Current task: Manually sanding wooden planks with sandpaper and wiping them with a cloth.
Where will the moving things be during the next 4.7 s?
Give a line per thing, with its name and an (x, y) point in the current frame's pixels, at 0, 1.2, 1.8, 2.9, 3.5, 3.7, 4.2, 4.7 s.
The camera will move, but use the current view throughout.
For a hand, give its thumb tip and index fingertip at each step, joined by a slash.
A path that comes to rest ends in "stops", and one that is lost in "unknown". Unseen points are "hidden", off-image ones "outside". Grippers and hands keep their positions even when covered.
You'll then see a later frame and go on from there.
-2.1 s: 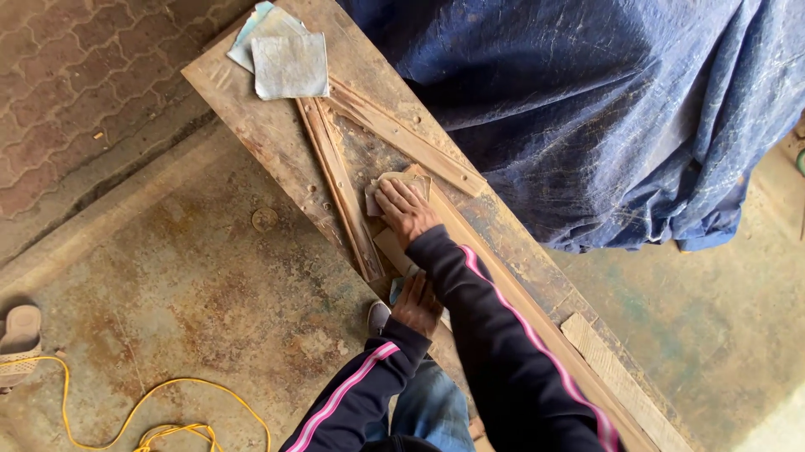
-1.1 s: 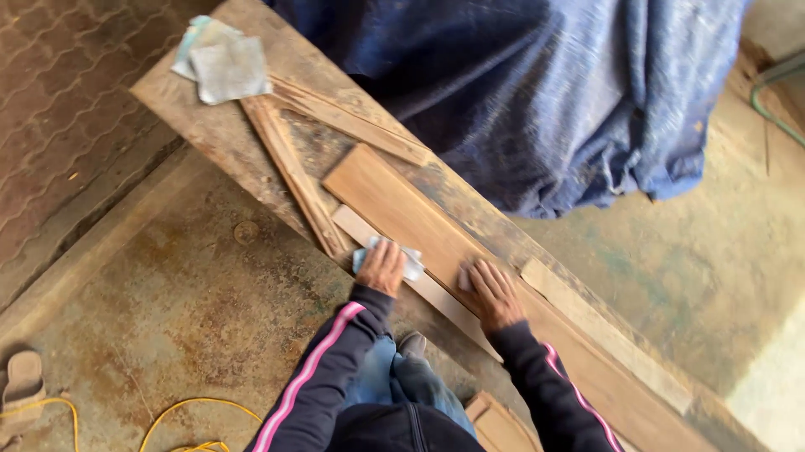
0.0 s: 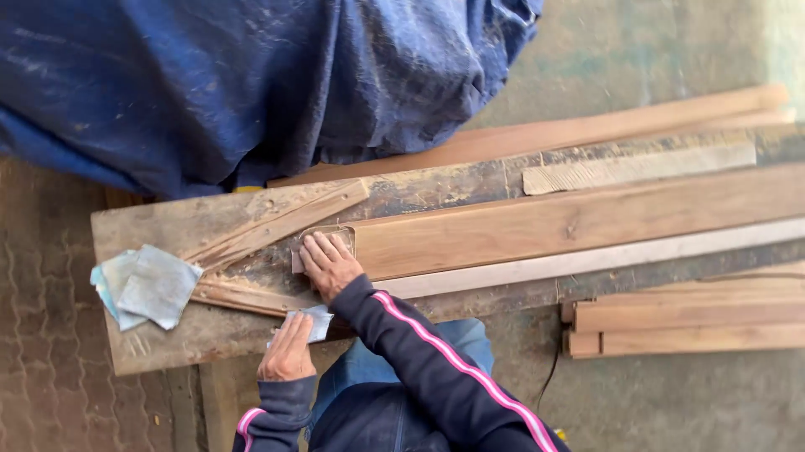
worn brown sandpaper: (323, 247) (521, 247) (543, 228) (624, 211) (532, 237) (539, 239) (462, 236) (388, 229)
folded blue-white sandpaper: (309, 324) (282, 270) (323, 267) (335, 266) (325, 286) (325, 284) (344, 287) (347, 281)
left hand: (305, 336)/(310, 317) (272, 286)/(274, 264) (326, 276)/(331, 260) (338, 273)/(340, 257) (333, 293)/(337, 276) (334, 293)/(336, 275) (359, 289)/(347, 273) (361, 280)/(348, 267)
right hand: (330, 271)/(316, 244) (501, 250)/(510, 236) (506, 227)/(518, 215) (594, 218)/(604, 203) (512, 252)/(515, 234) (514, 248)/(517, 231) (469, 254)/(447, 247) (408, 241)/(381, 241)

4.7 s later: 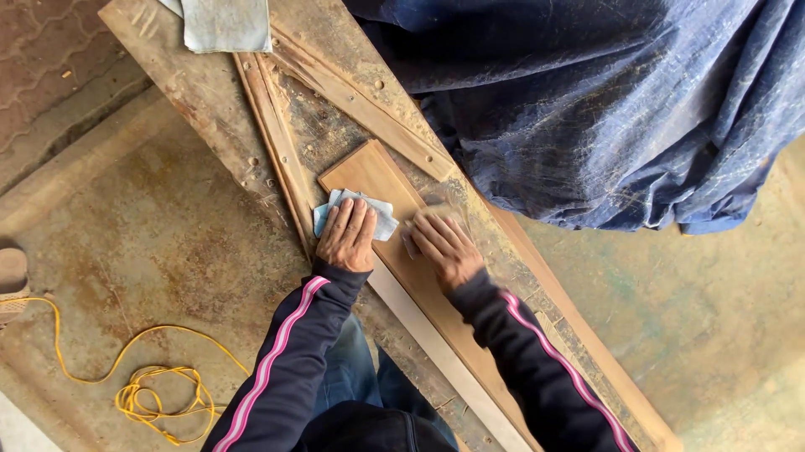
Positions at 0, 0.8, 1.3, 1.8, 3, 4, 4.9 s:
worn brown sandpaper: (431, 227) (480, 275) (447, 248) (404, 197) (410, 230) (487, 373) (465, 346)
folded blue-white sandpaper: (356, 215) (356, 208) (338, 228) (338, 231) (330, 227) (326, 228) (343, 171)
left hand: (366, 228)/(372, 208) (363, 224)/(370, 201) (347, 237)/(350, 219) (346, 247)/(354, 229) (331, 246)/(345, 228) (326, 247)/(341, 229) (349, 187)/(361, 169)
right hand: (430, 252)/(417, 228) (474, 292)/(456, 272) (443, 265)/(424, 243) (397, 215)/(382, 190) (397, 247)/(408, 220) (465, 369)/(476, 348) (441, 340)/(459, 330)

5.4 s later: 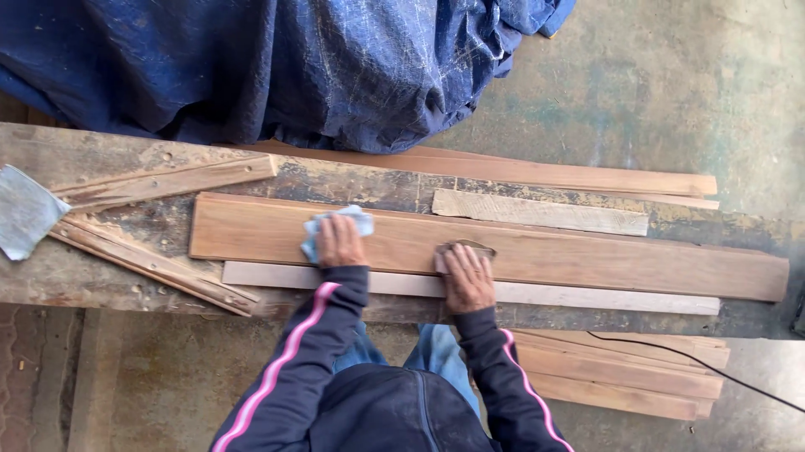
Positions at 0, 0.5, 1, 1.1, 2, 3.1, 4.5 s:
worn brown sandpaper: (464, 255) (637, 276) (634, 274) (633, 274) (632, 276) (456, 265) (242, 239)
folded blue-white sandpaper: (337, 230) (324, 248) (444, 267) (346, 252) (534, 260) (234, 228) (223, 215)
left hand: (353, 237)/(348, 219) (345, 254)/(340, 239) (450, 272)/(452, 258) (369, 259)/(365, 244) (539, 259)/(536, 247) (243, 232)/(241, 217) (220, 220)/(228, 212)
right hand: (449, 272)/(450, 252) (619, 280)/(623, 268) (616, 280)/(621, 266) (615, 280)/(620, 267) (614, 280)/(618, 267) (454, 285)/(440, 268) (251, 273)/(226, 263)

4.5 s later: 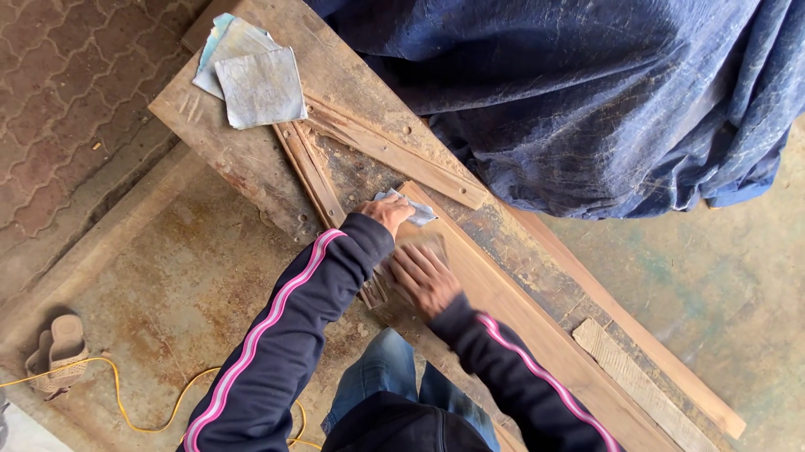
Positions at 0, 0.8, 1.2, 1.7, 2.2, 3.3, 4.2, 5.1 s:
worn brown sandpaper: (418, 252) (412, 235) (517, 333) (448, 265) (453, 230) (524, 305) (453, 237) (435, 225)
folded blue-white sandpaper: (405, 208) (404, 206) (407, 206) (402, 206) (399, 206) (421, 281) (410, 280) (401, 281)
left hand: (401, 212)/(409, 208) (400, 213)/(408, 205) (400, 213)/(409, 207) (396, 215)/(406, 206) (394, 216)/(405, 205) (427, 295)/(435, 277) (426, 301)/(429, 281) (427, 299)/(429, 284)
right hand: (403, 285)/(391, 262) (393, 268)/(378, 245) (500, 347)/(491, 326) (433, 294)/(426, 271) (456, 262)/(437, 237) (517, 323)/(507, 302) (431, 249)/(422, 227) (422, 243)/(412, 221)

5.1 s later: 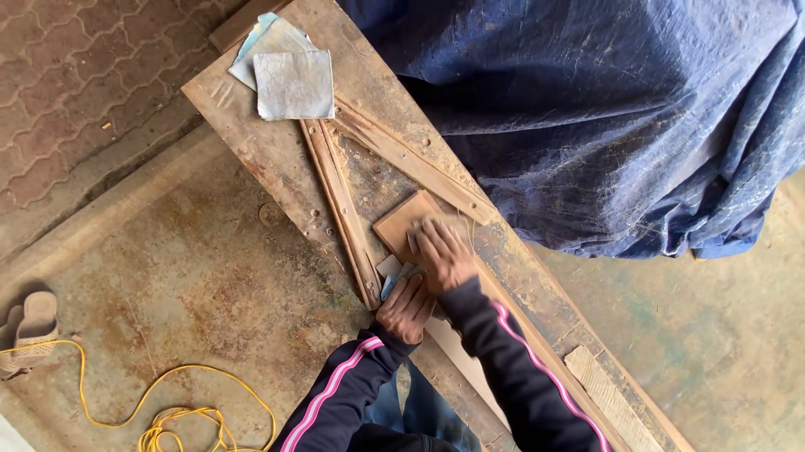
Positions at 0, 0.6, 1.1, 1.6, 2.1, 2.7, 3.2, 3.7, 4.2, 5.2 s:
worn brown sandpaper: (440, 234) (441, 235) (420, 214) (413, 215) (408, 210) (420, 249) (416, 258) (422, 249) (391, 232) (402, 211)
right hand: (426, 251)/(419, 227) (429, 270)/(421, 242) (417, 243)/(408, 214) (417, 242)/(411, 208) (417, 237)/(409, 208) (426, 263)/(415, 239) (426, 270)/(412, 245) (426, 261)/(417, 235) (401, 252)/(391, 227) (414, 238)/(403, 209)

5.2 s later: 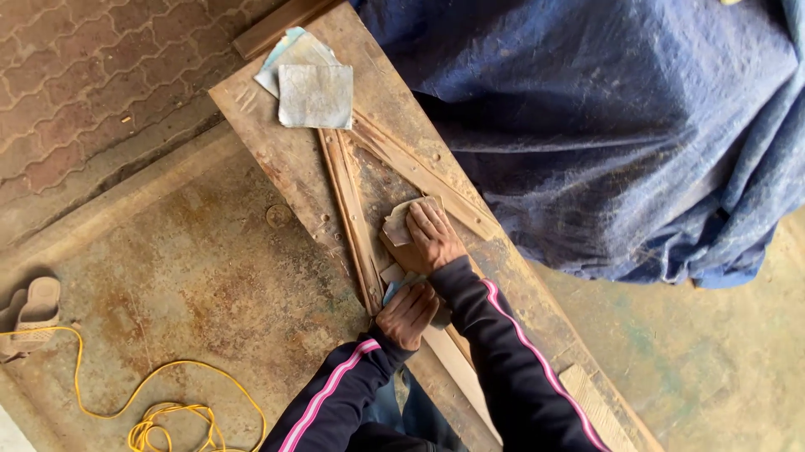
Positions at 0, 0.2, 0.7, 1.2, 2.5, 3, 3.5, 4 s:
worn brown sandpaper: (409, 220) (479, 315) (463, 270) (481, 304) outside outside (374, 199) (361, 129)
folded blue-white sandpaper: (413, 298) (418, 297) (419, 296) (423, 293) (507, 435) outside outside outside
left hand: (425, 314)/(432, 297) (422, 312)/(432, 295) (422, 311)/(435, 294) (424, 309)/(438, 294) (505, 443)/(515, 431) outside outside outside
right hand: (419, 247)/(410, 218) (490, 332)/(481, 307) (474, 297)/(469, 271) (490, 325)/(485, 298) outside outside (397, 238)/(381, 236) (378, 150)/(375, 147)

